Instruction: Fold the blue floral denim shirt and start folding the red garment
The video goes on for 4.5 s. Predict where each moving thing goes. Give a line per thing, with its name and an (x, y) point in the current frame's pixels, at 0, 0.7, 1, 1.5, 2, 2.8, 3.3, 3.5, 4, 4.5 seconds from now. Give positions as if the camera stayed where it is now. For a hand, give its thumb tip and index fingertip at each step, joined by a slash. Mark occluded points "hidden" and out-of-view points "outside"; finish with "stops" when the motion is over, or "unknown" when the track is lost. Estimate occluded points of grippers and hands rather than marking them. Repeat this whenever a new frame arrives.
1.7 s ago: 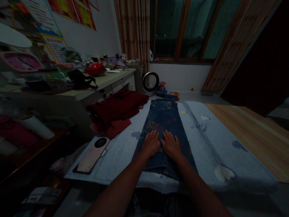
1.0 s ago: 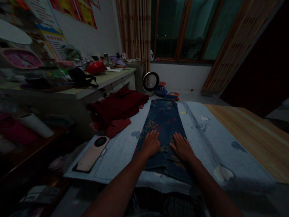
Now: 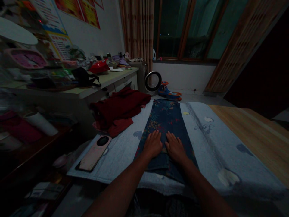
left hand: (161, 142)/(161, 133) (163, 141)/(161, 133) (161, 141)/(162, 133) (162, 141)/(161, 133) (162, 141)/(162, 133) (163, 142)/(163, 133) (166, 143)/(165, 135) stops
right hand: (166, 143)/(165, 134) (173, 141)/(174, 134) (164, 142)/(163, 133) (168, 144)/(169, 135) (174, 145)/(178, 136) (165, 144)/(164, 135) (168, 143)/(166, 134) (168, 143)/(167, 135) (177, 148)/(180, 138) (167, 139)/(165, 131)

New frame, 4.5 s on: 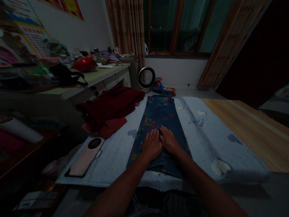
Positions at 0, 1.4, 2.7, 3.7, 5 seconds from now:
left hand: (160, 142)/(158, 131) (160, 138)/(159, 129) (163, 141)/(160, 129) (164, 139)/(160, 128) (159, 116)/(154, 112)
right hand: (161, 136)/(159, 128) (162, 137)/(162, 128) (165, 120)/(168, 115) (160, 124)/(160, 118) (160, 124)/(160, 118)

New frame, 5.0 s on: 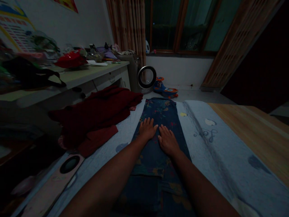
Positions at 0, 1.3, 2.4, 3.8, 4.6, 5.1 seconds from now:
left hand: (158, 125)/(152, 120) (162, 125)/(159, 117) (159, 124)/(160, 118) (159, 125)/(160, 117) (158, 122)/(152, 117) (158, 122)/(158, 117)
right hand: (159, 136)/(159, 128) (169, 133)/(174, 126) (167, 123)/(171, 119) (169, 120)/(170, 113) (163, 125)/(163, 118) (163, 125)/(163, 118)

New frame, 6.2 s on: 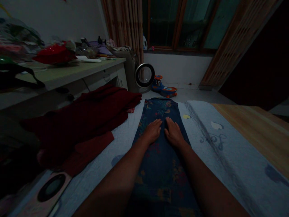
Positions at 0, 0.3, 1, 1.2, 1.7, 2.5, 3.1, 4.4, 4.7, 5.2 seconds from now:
left hand: (160, 127)/(163, 121) (160, 129)/(162, 121) (161, 129)/(162, 121) (161, 129)/(162, 121) (161, 129)/(162, 121) (163, 133)/(164, 125) (159, 143)/(158, 132) (159, 129)/(161, 121) (162, 128)/(162, 121) (162, 128)/(160, 120)
right hand: (166, 129)/(165, 118) (162, 131)/(162, 121) (167, 129)/(170, 122) (169, 127)/(174, 122) (167, 127)/(168, 118) (164, 130)/(165, 122) unknown

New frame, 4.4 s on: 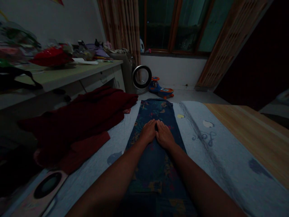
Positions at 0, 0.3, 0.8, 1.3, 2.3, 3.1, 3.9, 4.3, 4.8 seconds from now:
right hand: (156, 132)/(157, 122) (159, 137)/(161, 127) (161, 126)/(159, 120) (155, 116)/(155, 113) (160, 111)/(162, 107) (151, 114)/(148, 111) (155, 113)/(154, 108) (151, 125)/(150, 119) (151, 126)/(149, 118)

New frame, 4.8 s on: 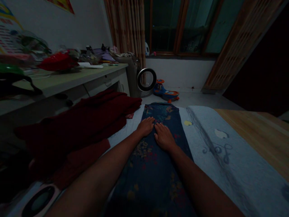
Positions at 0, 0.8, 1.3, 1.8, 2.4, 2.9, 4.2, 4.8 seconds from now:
left hand: (153, 124)/(155, 120) (158, 115)/(154, 110) (157, 114)/(156, 110) (162, 117)/(161, 112) (157, 148)/(157, 136) unknown
right hand: (155, 134)/(153, 125) (154, 134)/(154, 125) (155, 134)/(155, 124) (163, 132)/(162, 129) (163, 132)/(162, 129) (162, 133)/(163, 129) (162, 193)/(164, 166) outside/(161, 202)

